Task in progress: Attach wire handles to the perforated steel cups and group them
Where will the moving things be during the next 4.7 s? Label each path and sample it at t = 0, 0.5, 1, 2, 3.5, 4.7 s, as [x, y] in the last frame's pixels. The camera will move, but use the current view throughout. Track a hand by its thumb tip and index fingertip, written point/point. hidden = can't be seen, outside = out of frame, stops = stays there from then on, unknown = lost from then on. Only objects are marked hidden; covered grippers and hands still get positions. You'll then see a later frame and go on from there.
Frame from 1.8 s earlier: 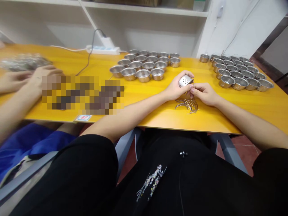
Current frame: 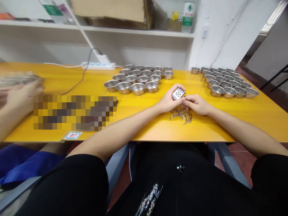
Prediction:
perforated steel cup: [178, 94] [178, 94] [178, 94] [180, 94] [179, 93] [184, 100]
curved wire handle: [183, 102] [182, 102] [183, 103] [186, 96] [185, 96] [183, 93]
left hand: [188, 102]/[182, 92] [188, 102]/[182, 92] [188, 102]/[182, 92] [188, 102]/[185, 88] [191, 99]/[184, 86] [184, 97]/[181, 94]
right hand: [180, 103]/[181, 108] [180, 102]/[181, 108] [180, 102]/[181, 108] [184, 99]/[185, 100] [179, 101]/[186, 100] [181, 96]/[186, 95]

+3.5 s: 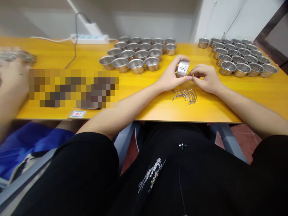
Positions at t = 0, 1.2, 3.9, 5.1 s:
perforated steel cup: [183, 69] [188, 78] [186, 58] [185, 59]
curved wire handle: [190, 73] [188, 71] [186, 52] hidden
left hand: [196, 77]/[189, 62] [188, 75]/[185, 73] [183, 76]/[182, 57] [183, 81]/[183, 64]
right hand: [183, 79]/[191, 79] [185, 74]/[190, 73] [191, 51]/[186, 47] [199, 50]/[194, 47]

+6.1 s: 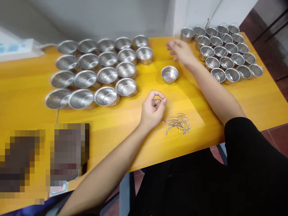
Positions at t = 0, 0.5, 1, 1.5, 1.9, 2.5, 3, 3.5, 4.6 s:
perforated steel cup: [170, 75] [170, 75] [168, 73] [173, 67] [173, 67] [172, 65] [173, 65] [175, 65] [181, 54]
left hand: [168, 100]/[160, 99] [163, 100]/[156, 97] [167, 104]/[161, 101] [163, 102]/[156, 100] [167, 105]/[158, 103] [167, 107]/[160, 105] [168, 103]/[163, 99] [169, 104]/[163, 100] [170, 104]/[165, 100]
right hand: [162, 40]/[164, 45] [164, 86]/[163, 68] [170, 83]/[167, 77] [174, 74]/[175, 66] [171, 79]/[173, 63] [173, 84]/[173, 63] [176, 76]/[176, 65] [177, 81]/[176, 69] [176, 73]/[173, 59]

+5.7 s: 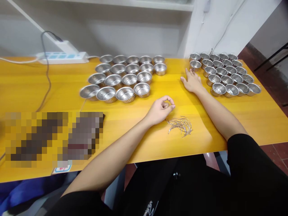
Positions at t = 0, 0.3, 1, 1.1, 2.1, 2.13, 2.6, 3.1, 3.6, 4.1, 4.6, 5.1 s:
perforated steel cup: [160, 68] [160, 68] [160, 68] [160, 68] [160, 68] [160, 68] [159, 68] [162, 82] [167, 96] [168, 99] stops
left hand: [176, 108]/[172, 106] [175, 107]/[172, 106] [175, 108]/[174, 108] [175, 108]/[174, 108] [175, 109]/[175, 108] [175, 109]/[174, 108] [174, 108]/[170, 108] [161, 96]/[160, 97] [176, 105]/[166, 87] [178, 112]/[167, 86] [174, 104]/[167, 85] [167, 102]/[165, 87]
right hand: [182, 78]/[186, 68] [185, 74]/[188, 66] [186, 78]/[191, 67] [186, 78]/[191, 67] [171, 81]/[170, 67] [169, 82]/[168, 67] [158, 79]/[156, 71] [170, 88]/[167, 90] [175, 100]/[171, 104] [185, 118]/[183, 115] [192, 112]/[189, 109] [189, 101]/[195, 93]

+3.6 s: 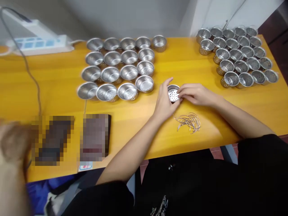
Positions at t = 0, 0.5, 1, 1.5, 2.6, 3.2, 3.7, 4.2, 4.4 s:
perforated steel cup: [173, 93] [174, 96] [174, 94] [174, 95] [174, 93] [177, 95] [177, 96] stops
curved wire handle: hidden hidden hidden [199, 97] [186, 76] [181, 77] stops
left hand: [183, 100]/[171, 80] [185, 108]/[172, 77] [181, 100]/[171, 77] [173, 97]/[169, 79] [179, 102]/[170, 82] [179, 106]/[177, 83] [177, 107]/[177, 83] [178, 115]/[179, 86] [179, 116]/[179, 84]
right hand: [182, 95]/[177, 100] [192, 113]/[190, 111] [198, 106]/[196, 104] [197, 95]/[203, 86] [183, 64]/[188, 67] [174, 72]/[181, 69] [174, 74]/[179, 69] [172, 74]/[175, 72] [173, 72]/[176, 71]

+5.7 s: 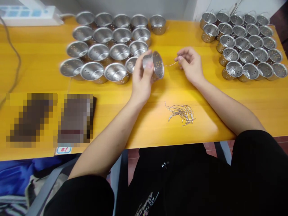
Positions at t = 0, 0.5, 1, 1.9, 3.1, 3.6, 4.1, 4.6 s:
perforated steel cup: [154, 65] [160, 72] [163, 74] [163, 74] [161, 75] [161, 74] stops
curved wire handle: [171, 64] [172, 55] [183, 57] [176, 71] [180, 71] [183, 69] [183, 70] [181, 72]
left hand: [146, 65]/[159, 55] [148, 64]/[164, 66] [153, 67]/[166, 63] [163, 68]/[162, 66] [158, 64]/[164, 61] unknown
right hand: [168, 51]/[177, 55] [183, 41]/[184, 49] [180, 34]/[182, 44] [172, 50]/[179, 55] [181, 45]/[185, 52] [183, 44]/[187, 51] [180, 47]/[185, 53] [180, 47]/[184, 54]

